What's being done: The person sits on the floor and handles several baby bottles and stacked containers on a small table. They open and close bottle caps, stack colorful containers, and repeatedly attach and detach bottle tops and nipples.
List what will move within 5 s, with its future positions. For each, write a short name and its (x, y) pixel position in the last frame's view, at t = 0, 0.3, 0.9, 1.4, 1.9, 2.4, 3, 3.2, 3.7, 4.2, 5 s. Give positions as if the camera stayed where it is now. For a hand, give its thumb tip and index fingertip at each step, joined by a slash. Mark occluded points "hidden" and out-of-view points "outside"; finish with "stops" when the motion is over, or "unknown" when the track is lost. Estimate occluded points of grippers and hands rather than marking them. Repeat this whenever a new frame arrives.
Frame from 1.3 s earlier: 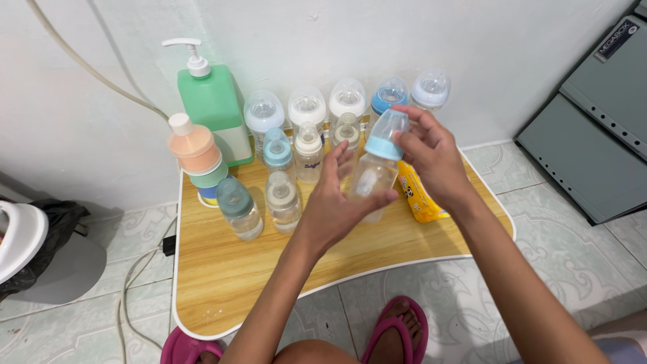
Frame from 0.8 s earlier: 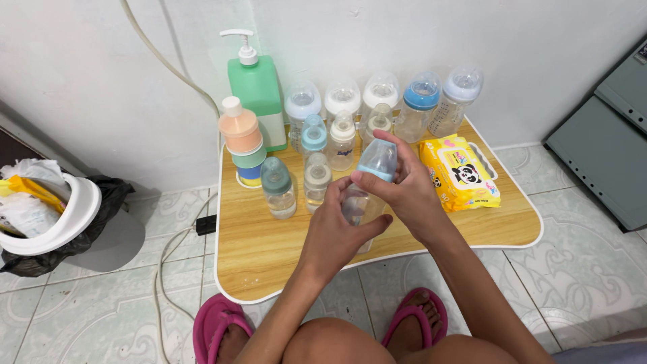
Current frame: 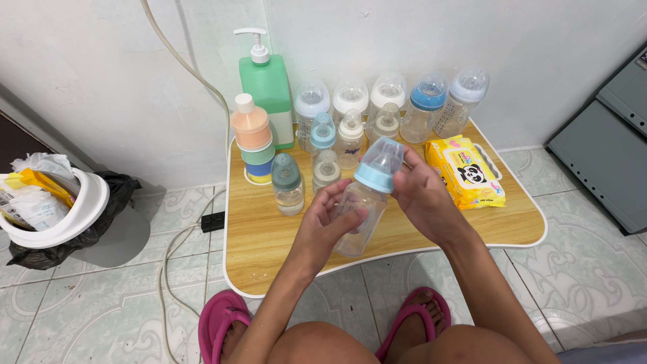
clear baby bottle body: (358, 218) (355, 222) (370, 232) (360, 212) (358, 208) (359, 224) (352, 225) stops
light blue bottle top with clear cap: (379, 167) (378, 167) (401, 158) (404, 163) (398, 169) (388, 171) (386, 189) (385, 187) (391, 198) (396, 196) (389, 194)
left hand: (362, 211)/(351, 181) (339, 195)/(369, 201) (361, 215)/(383, 212) (382, 239)/(356, 188) (378, 232)/(353, 184) (367, 221)/(368, 203) (372, 240)/(356, 206) (373, 235)/(347, 195) (375, 244)/(355, 196) (376, 244)/(357, 195) (377, 240)/(351, 194)
right hand: (393, 176)/(380, 145) (385, 179)/(376, 145) (427, 153)/(398, 132) (432, 150)/(394, 154) (426, 157)/(393, 156) (402, 179)/(400, 140) (380, 186)/(381, 169) (398, 171)/(382, 164) (398, 169)/(387, 179) (394, 186)/(393, 158) (395, 182)/(383, 169)

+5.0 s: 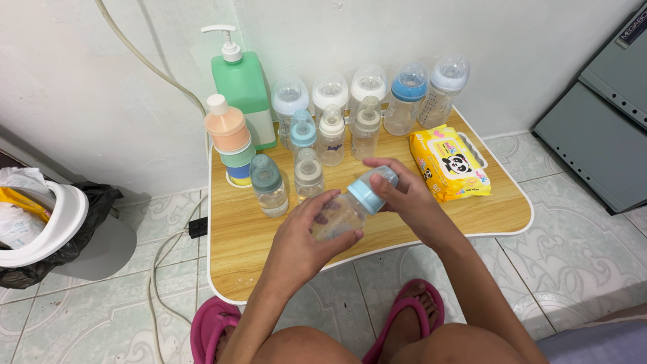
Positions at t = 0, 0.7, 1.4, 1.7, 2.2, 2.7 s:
right hand: (375, 178)/(364, 164) (374, 178)/(363, 185) (367, 179)/(361, 177) (371, 185)/(361, 159) (376, 171)/(363, 163) (383, 169)/(372, 160)

